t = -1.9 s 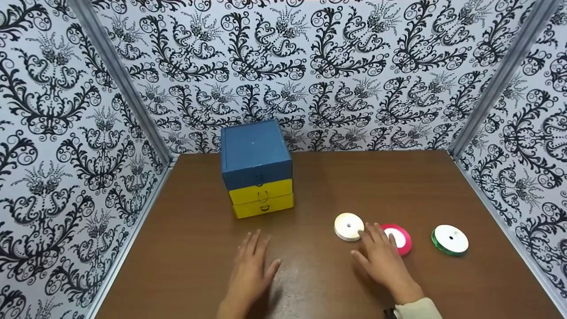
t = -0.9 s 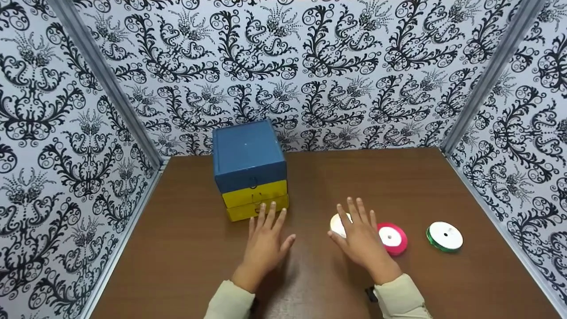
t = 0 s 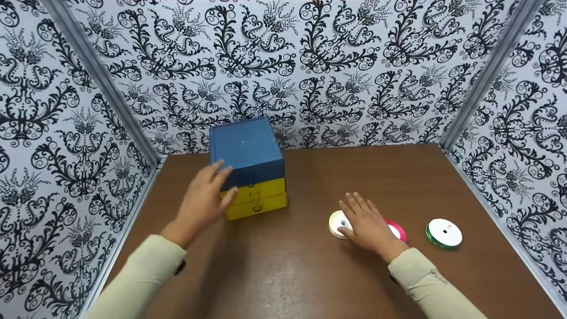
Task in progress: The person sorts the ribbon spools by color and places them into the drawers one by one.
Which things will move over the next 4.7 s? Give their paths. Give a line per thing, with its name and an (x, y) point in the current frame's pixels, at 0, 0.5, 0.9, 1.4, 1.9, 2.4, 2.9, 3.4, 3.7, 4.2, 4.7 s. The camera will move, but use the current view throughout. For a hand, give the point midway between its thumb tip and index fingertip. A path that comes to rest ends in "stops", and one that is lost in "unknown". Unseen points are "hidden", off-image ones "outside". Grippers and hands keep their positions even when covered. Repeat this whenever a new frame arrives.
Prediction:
blue plastic drawer: (250, 175) (250, 175) (250, 175) (250, 175) (250, 175) (250, 176) (251, 175) (252, 187) (254, 196) (258, 207) (257, 211)
left hand: (235, 179) (215, 155) (218, 156) stops
right hand: (341, 218) (326, 206) (304, 199) (275, 195) (260, 183) (249, 184) (245, 189) (250, 206) (254, 219) (259, 236) (263, 253)

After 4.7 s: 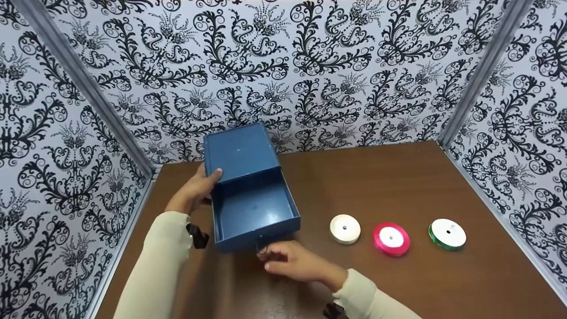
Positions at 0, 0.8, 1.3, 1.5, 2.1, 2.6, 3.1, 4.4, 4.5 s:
cream ribbon spool: (345, 229) (345, 229) (343, 227) (342, 228) (330, 205) (308, 192) (283, 189) (256, 201) (255, 201)
right hand: (263, 265) (338, 223) (341, 230) (341, 231) (327, 208) (305, 200) (280, 199) (254, 208) (254, 208)

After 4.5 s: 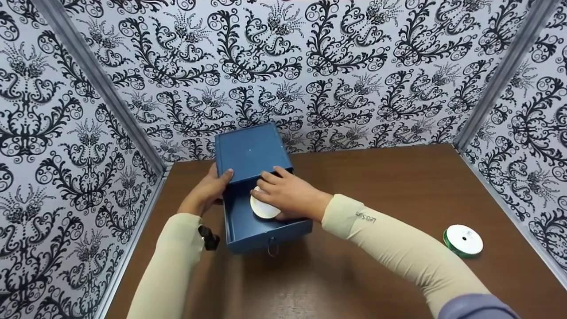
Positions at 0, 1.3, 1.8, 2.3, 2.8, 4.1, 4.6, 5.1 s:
blue plastic drawer: (268, 225) (268, 225) (268, 225) (268, 225) (268, 225) (261, 194) (259, 183) (260, 184)
right hand: (265, 209) (251, 217) (255, 222) (294, 227) (280, 256) (259, 217) (256, 200) (275, 200)

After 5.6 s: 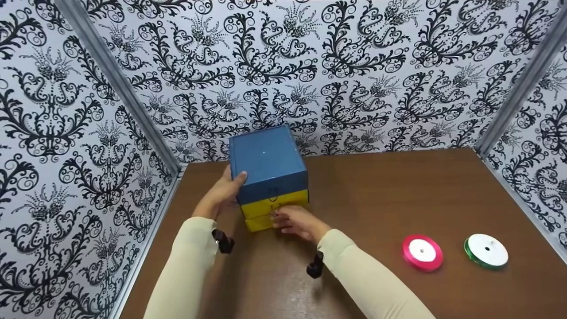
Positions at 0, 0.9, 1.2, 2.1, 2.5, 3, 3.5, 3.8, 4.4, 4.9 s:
yellow plastic drawer: (275, 204) (278, 221) (281, 229) (283, 237) stops
pink ribbon spool: (423, 252) (423, 252) (423, 252) (423, 252) (423, 252) (423, 252) (423, 252) (419, 251) (411, 250) (387, 233)
right hand: (276, 216) (279, 241) (283, 255) (287, 277) (290, 283) (343, 256) (403, 245) (408, 255) (408, 252) (384, 236)

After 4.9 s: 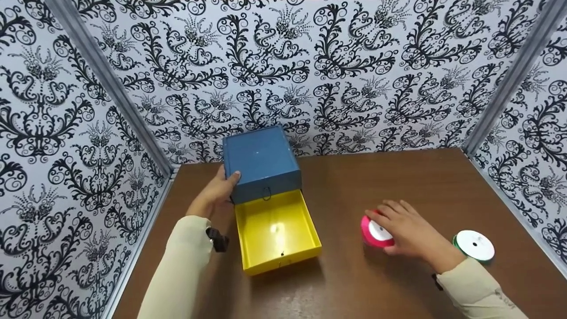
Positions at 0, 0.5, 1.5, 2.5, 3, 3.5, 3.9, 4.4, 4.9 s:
pink ribbon spool: (379, 229) (352, 222) (296, 220) (279, 222) stops
right hand: (376, 233) (350, 228) (294, 228) (279, 228) (278, 227) (299, 218) (334, 252) (291, 282) (281, 276)

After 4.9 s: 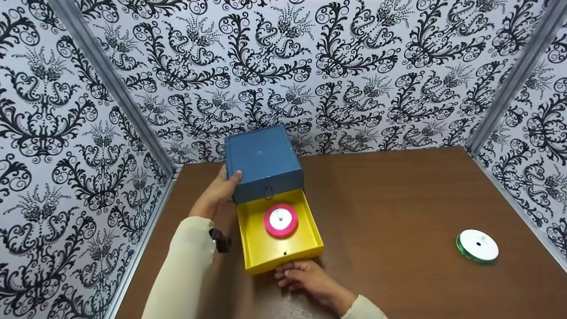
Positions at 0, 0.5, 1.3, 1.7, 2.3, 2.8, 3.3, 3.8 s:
yellow plastic drawer: (281, 237) (279, 228) (271, 206) stops
yellow plastic drawer: hidden hidden (264, 222) (264, 222) (272, 218) (274, 219) (277, 229) (280, 239)
right hand: (283, 275) (280, 257) (270, 218) (274, 218) (275, 225) (274, 231) (278, 246) (285, 264)

